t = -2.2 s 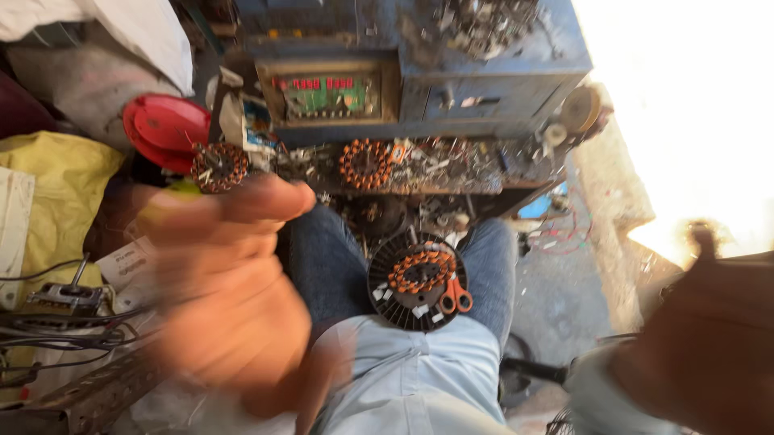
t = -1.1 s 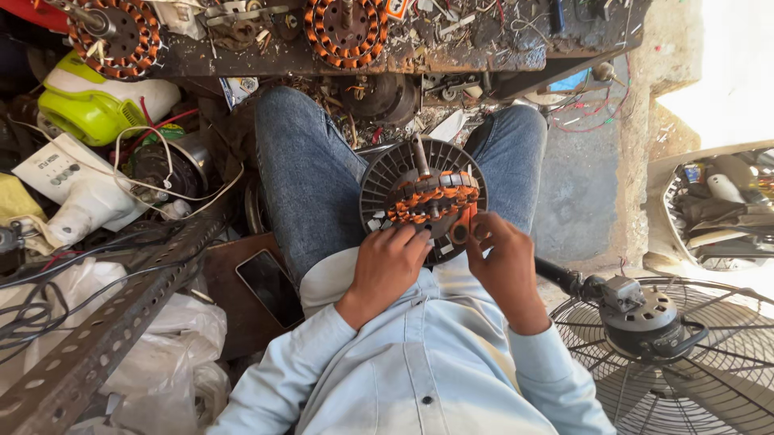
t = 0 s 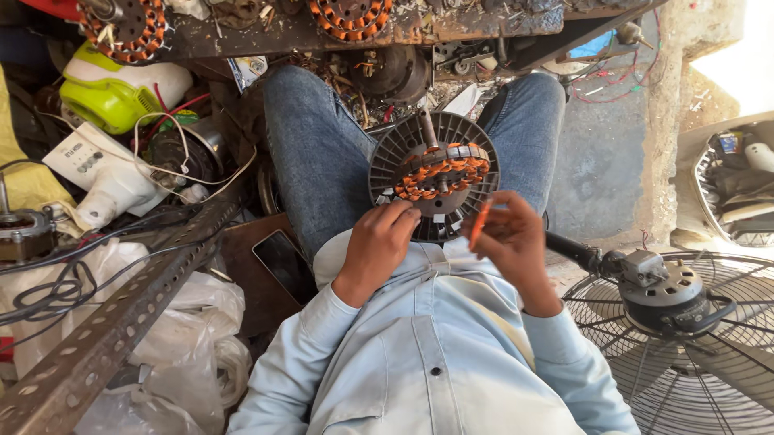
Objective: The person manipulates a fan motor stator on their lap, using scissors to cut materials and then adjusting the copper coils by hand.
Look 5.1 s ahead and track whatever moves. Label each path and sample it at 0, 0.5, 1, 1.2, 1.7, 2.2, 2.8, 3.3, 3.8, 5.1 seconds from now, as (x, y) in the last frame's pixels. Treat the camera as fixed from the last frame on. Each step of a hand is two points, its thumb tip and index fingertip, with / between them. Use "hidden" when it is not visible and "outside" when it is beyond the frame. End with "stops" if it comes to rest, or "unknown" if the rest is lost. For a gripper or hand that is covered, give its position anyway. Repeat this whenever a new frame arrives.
orange-handled scissors: (483, 215) (499, 208) (502, 205) (503, 207) (455, 217) (442, 245) (423, 273) (427, 271) (463, 252) (447, 227)
left hand: (420, 226)/(419, 217) (430, 235)/(430, 238) (438, 238)/(444, 238) (442, 241)/(443, 244) (424, 230)/(425, 225) (415, 258)/(416, 266) (391, 247)/(394, 252) (397, 247)/(401, 255) (397, 231)/(402, 244) (391, 220)/(391, 210)
right hand: (472, 232)/(487, 205) (485, 223)/(502, 199) (487, 223)/(503, 200) (490, 223)/(506, 199) (435, 236)/(456, 213) (427, 263)/(445, 243) (416, 312)/(415, 275) (425, 310)/(423, 281) (457, 266)/(454, 250) (459, 240)/(455, 220)

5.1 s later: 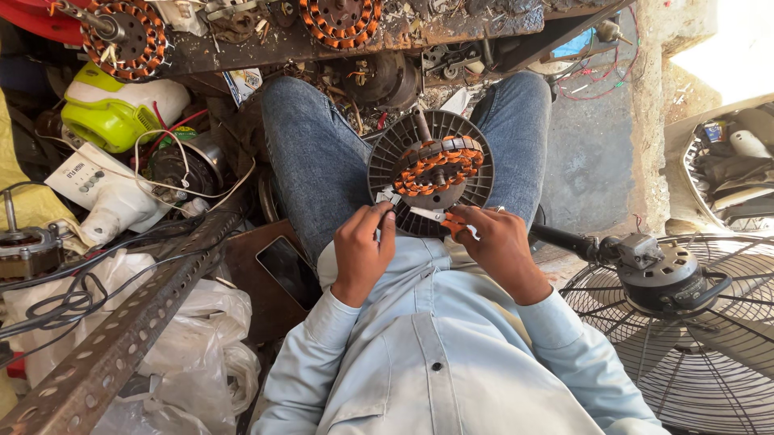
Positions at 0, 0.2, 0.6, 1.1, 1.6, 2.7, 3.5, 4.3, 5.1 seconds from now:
orange-handled scissors: (445, 219) (442, 218) (458, 231) (443, 259) (440, 268) (520, 207) (447, 212) (490, 222) (486, 234)
left hand: (390, 213)/(389, 204) (406, 222)/(404, 215) (437, 247)/(432, 248) (409, 237)/(409, 242) (412, 241)/(409, 251) (372, 197)/(373, 194) (390, 188)/(385, 180) (389, 207)/(385, 201) (416, 224)/(412, 219)
right hand: (457, 230)/(453, 210) (454, 233)/(453, 211) (448, 246)/(450, 220) (436, 295)/(437, 257) (437, 306)/(435, 270) (492, 220)/(503, 203) (456, 225)/(458, 200) (496, 250)/(497, 230) (491, 255)/(496, 246)

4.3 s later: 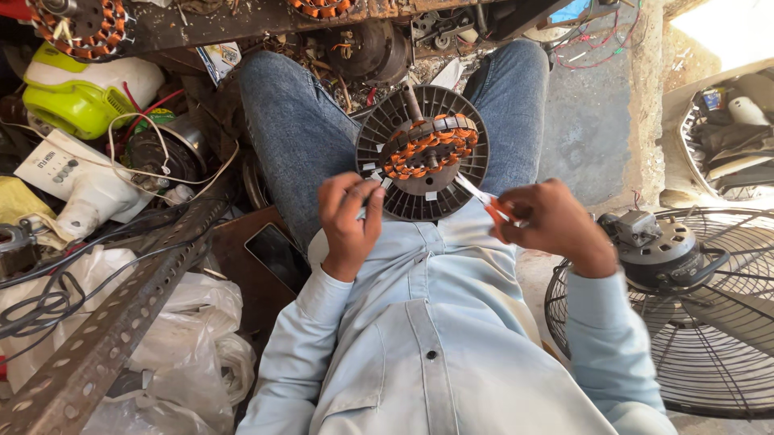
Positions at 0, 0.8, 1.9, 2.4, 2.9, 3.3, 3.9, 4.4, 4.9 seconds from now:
orange-handled scissors: (487, 201) (482, 213) (475, 228) (478, 225) (461, 200) (445, 228) (416, 248) (425, 245) (495, 167)
left hand: (381, 189)/(378, 182) (411, 205)/(407, 201) (429, 216)/(427, 236) (421, 220)/(425, 229) (432, 230)/(427, 227) (393, 224)/(396, 236) (381, 223)/(387, 223) (388, 220)/(393, 234) (379, 210)/(386, 216)
right hand: (495, 230)/(495, 208) (489, 235)/(494, 225) (497, 249)/(485, 234) (495, 246)/(488, 229) (443, 227)/(445, 199) (416, 253)/(425, 237) (412, 297)/(413, 260) (423, 285)/(432, 266) (475, 196)/(486, 173)

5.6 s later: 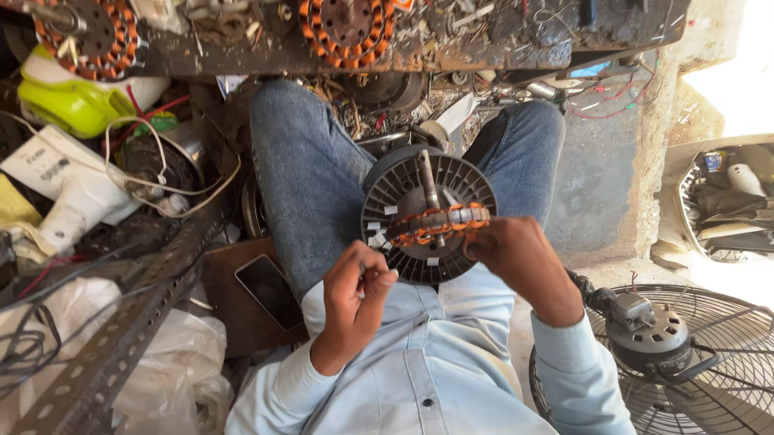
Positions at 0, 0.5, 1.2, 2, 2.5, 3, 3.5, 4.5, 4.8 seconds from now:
orange-handled scissors: (469, 245) (465, 222) stops
fan stator with copper coils and shaft: (437, 225) (440, 214) (431, 211) (431, 201) (430, 204) (429, 210) (429, 208) (423, 192) (423, 192)
left hand: (394, 270)/(381, 277) (423, 288)/(406, 295) (432, 233)/(430, 222) (437, 240)/(436, 225) (440, 234)/(440, 221) (433, 243)/(439, 227) (431, 240)/(440, 223) (444, 227)/(404, 168) (443, 228)/(412, 175)
right hand: (474, 247)/(480, 243) (424, 299)/(435, 282) (462, 225)/(461, 219) (451, 222)/(453, 207) (448, 221)/(448, 208) (452, 224)/(449, 216) (451, 223)/(447, 213) (455, 221)/(480, 214) (453, 216)/(468, 194)

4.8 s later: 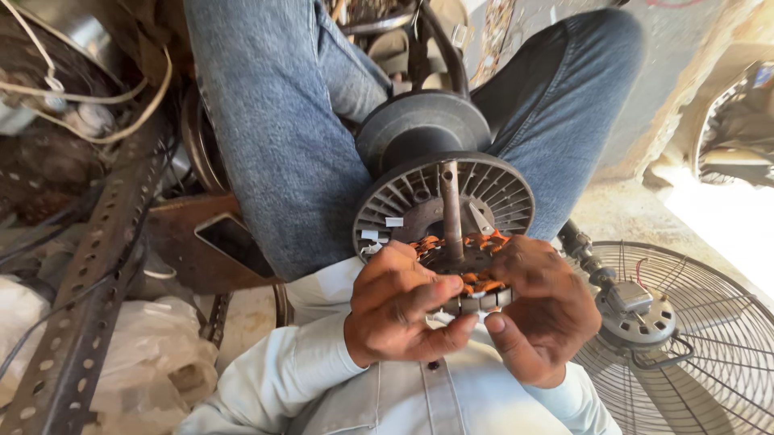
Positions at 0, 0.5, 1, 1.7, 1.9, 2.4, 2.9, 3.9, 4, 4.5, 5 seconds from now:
fan stator with copper coils and shaft: (457, 268) (464, 305) (459, 266) (459, 266) (461, 282) (453, 273) (452, 276) (459, 283) (459, 283) (468, 298) (460, 293)
small white insulation piece: hidden hidden hidden (436, 358) (490, 322) (491, 323) (486, 319) (486, 317) (487, 317) (485, 323) (479, 317)
left hand: (474, 315)/(454, 283) (397, 307)/(397, 277) (396, 269)/(398, 261) (440, 355)/(423, 344) (463, 354)/(456, 354) (458, 308)/(469, 315) (454, 307)/(469, 313) (456, 309)/(474, 310) (459, 310)/(474, 310) (463, 318)/(472, 288) (463, 315)/(503, 255)
right hand: (492, 316)/(518, 286) (498, 353)/(512, 297) (540, 329)/(556, 319) (438, 362)/(445, 366) (500, 314)/(506, 328) (494, 321)/(506, 328) (491, 323)/(499, 328) (486, 315)/(498, 322) (487, 315)/(497, 323) (492, 324)/(495, 329) (486, 321)/(487, 322)

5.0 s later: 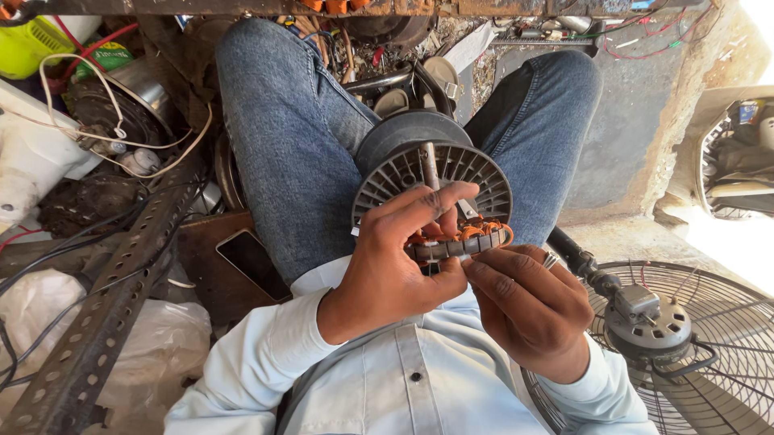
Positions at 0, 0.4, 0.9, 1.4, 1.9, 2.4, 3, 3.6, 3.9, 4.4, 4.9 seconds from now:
fan stator with copper coils and shaft: (446, 243) (447, 249) (445, 245) (438, 235) (439, 222) (439, 225) (443, 259) (448, 243) (448, 243) (456, 239) (448, 236)
small white insulation piece: hidden hidden hidden hidden hidden hidden hidden hidden hidden (507, 287) (474, 262)
left hand: (449, 260)/(472, 186) (454, 261)/(473, 198) (435, 264)/(453, 199) (451, 272)/(431, 210) (452, 257)/(440, 222) (451, 258)/(439, 214) (433, 259)/(419, 230) (366, 237)/(357, 237) (405, 307)/(400, 309) (486, 297)/(477, 284) (453, 258)/(452, 260)
right hand: (473, 267)/(470, 258) (475, 269)/(471, 260) (460, 268)/(460, 261) (466, 274)/(481, 261) (464, 266)/(484, 257) (464, 257)/(481, 228) (454, 275)/(464, 241) (505, 264)/(515, 260) (436, 322)/(446, 306) (506, 278)/(524, 289) (477, 261)/(485, 265)

